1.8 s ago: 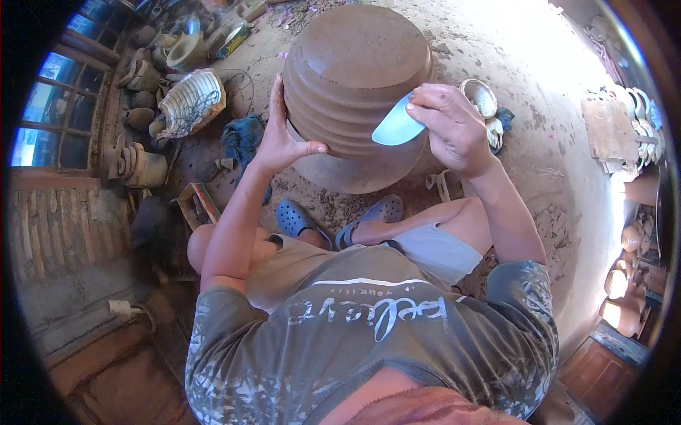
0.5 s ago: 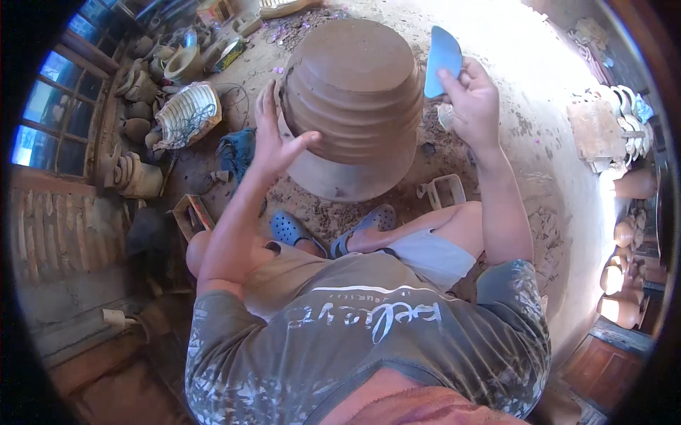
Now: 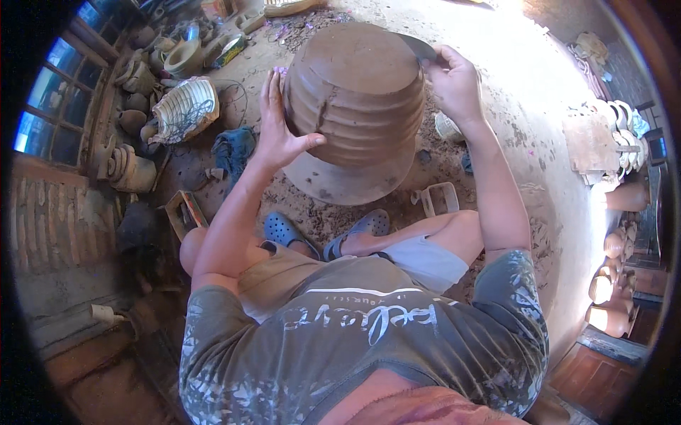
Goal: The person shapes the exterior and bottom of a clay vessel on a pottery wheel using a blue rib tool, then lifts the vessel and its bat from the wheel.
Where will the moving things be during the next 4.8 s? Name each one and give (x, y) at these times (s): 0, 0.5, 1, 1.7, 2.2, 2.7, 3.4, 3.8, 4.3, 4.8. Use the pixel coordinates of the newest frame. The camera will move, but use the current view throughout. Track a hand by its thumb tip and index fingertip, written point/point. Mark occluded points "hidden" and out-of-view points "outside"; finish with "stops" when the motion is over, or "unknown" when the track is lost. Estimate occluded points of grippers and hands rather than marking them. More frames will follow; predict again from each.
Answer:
blue rib tool: (419, 48) (413, 65) (325, 152) (409, 70) (412, 79) (328, 152) (419, 80) (329, 118) (427, 67) (414, 79)
round grey pottery wheel bat: (349, 173) (346, 177) (345, 178) (345, 179) (335, 177) (344, 178) (344, 179) (343, 176) (347, 178) (341, 177)
left hand: (330, 144)/(277, 75) (359, 153)/(291, 92) (331, 159)/(328, 128) (361, 162)/(303, 102) (402, 237)/(386, 161) (333, 163)/(344, 165) (344, 157)/(290, 104) (332, 162)/(306, 119) (338, 152)/(289, 79) (384, 172)/(320, 114)
right hand: (426, 59)/(422, 52) (418, 83)/(419, 77) (364, 158)/(363, 150) (414, 88)/(415, 80) (416, 99)/(416, 90) (361, 164)/(360, 154) (423, 100)/(424, 91) (352, 140)/(353, 129) (425, 88)/(428, 83) (421, 95)/(420, 86)

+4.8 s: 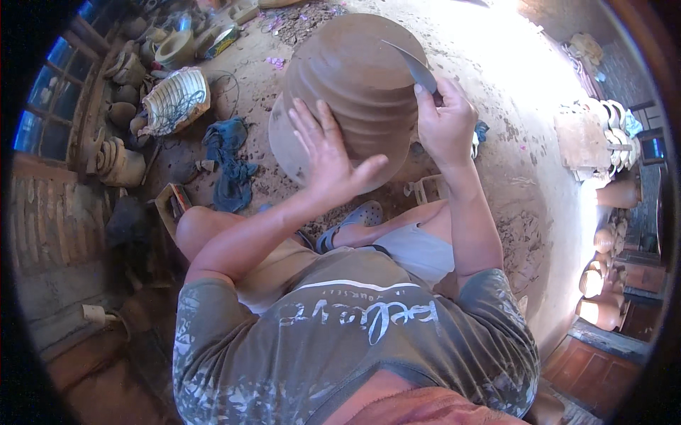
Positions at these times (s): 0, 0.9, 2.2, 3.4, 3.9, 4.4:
blue rib tool: (416, 69) (384, 70) (396, 128) (422, 129) (388, 105) (394, 103)
left hand: (383, 161)/(320, 101) (350, 136)/(290, 69) (293, 157)/(281, 144) (327, 129)/(280, 67) (339, 144)/(284, 68) (341, 145)/(282, 71)
right hand: (423, 86)/(422, 76) (390, 92)/(389, 81) (397, 150)/(401, 134) (420, 122)/(420, 101) (405, 117)/(392, 101) (416, 115)/(401, 99)

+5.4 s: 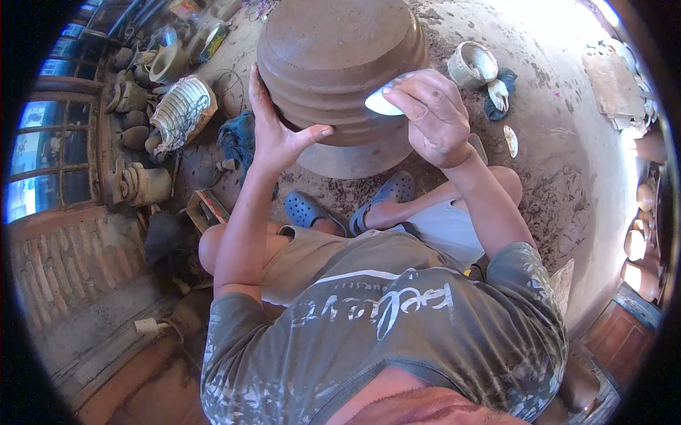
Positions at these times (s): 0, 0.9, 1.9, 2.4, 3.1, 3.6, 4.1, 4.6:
blue rib tool: (386, 99) (381, 100) (388, 115) (407, 127) (387, 108) (396, 120) (389, 121) (402, 140)
right hand: (405, 108)/(388, 92) (406, 114)/(386, 92) (410, 122)/(391, 112) (431, 133)/(416, 123) (404, 120)/(393, 116) (410, 135)/(400, 127) (402, 136)/(390, 127) (421, 156)/(410, 145)

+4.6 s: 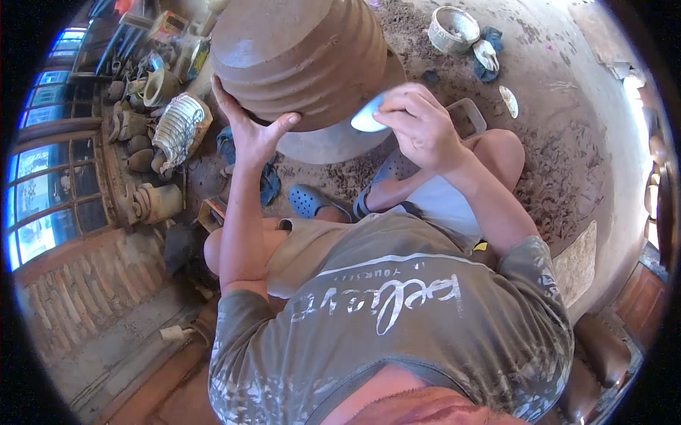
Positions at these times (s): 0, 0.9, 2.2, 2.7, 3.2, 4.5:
blue rib tool: (371, 114) (368, 105) (366, 104) (360, 108) (367, 107) (378, 102)
left hand: (302, 119)/(213, 79) (301, 119)/(210, 81) (301, 119)/(205, 82) (297, 119)/(203, 85) (296, 116)/(203, 82) (297, 113)/(199, 79)
right hand: (396, 127)/(379, 116) (384, 122)/(372, 111) (380, 118)/(371, 111) (375, 120)/(365, 116) (381, 123)/(371, 115) (379, 94)/(380, 83)

